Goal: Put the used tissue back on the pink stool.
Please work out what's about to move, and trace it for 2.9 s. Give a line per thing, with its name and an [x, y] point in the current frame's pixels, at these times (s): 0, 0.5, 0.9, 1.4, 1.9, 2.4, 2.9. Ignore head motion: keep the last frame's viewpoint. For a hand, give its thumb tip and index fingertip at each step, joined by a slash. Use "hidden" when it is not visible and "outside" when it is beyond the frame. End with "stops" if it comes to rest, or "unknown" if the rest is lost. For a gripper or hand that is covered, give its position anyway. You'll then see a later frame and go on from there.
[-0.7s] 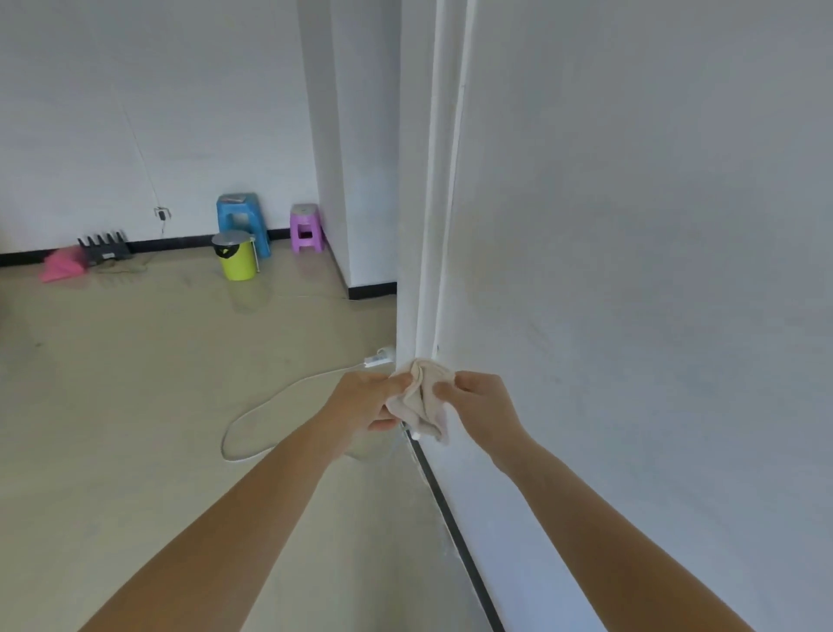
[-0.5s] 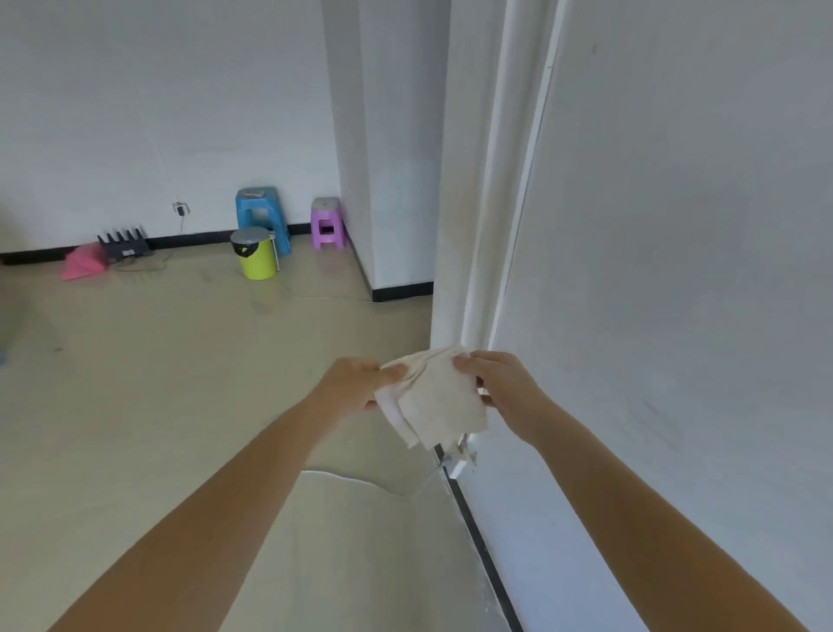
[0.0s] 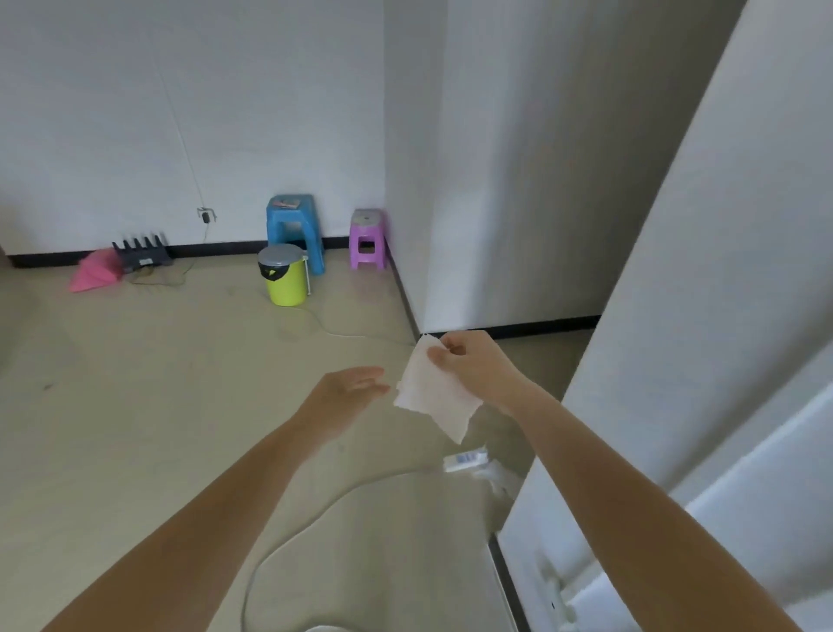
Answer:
white tissue: [436, 387] [383, 226] [363, 174] [353, 156] [359, 151] [358, 173] [362, 200]
left hand: [389, 382]/[388, 363] [370, 224]/[366, 211] [351, 177]/[350, 175] [344, 155]/[345, 152] [353, 149]/[354, 150] [353, 171]/[354, 173] [356, 199]/[358, 201]
right hand: [435, 346]/[440, 366] [378, 205]/[374, 211] [361, 158]/[359, 163] [360, 151]/[360, 157] [366, 150]/[365, 150] [364, 174]/[362, 175] [368, 199]/[368, 204]

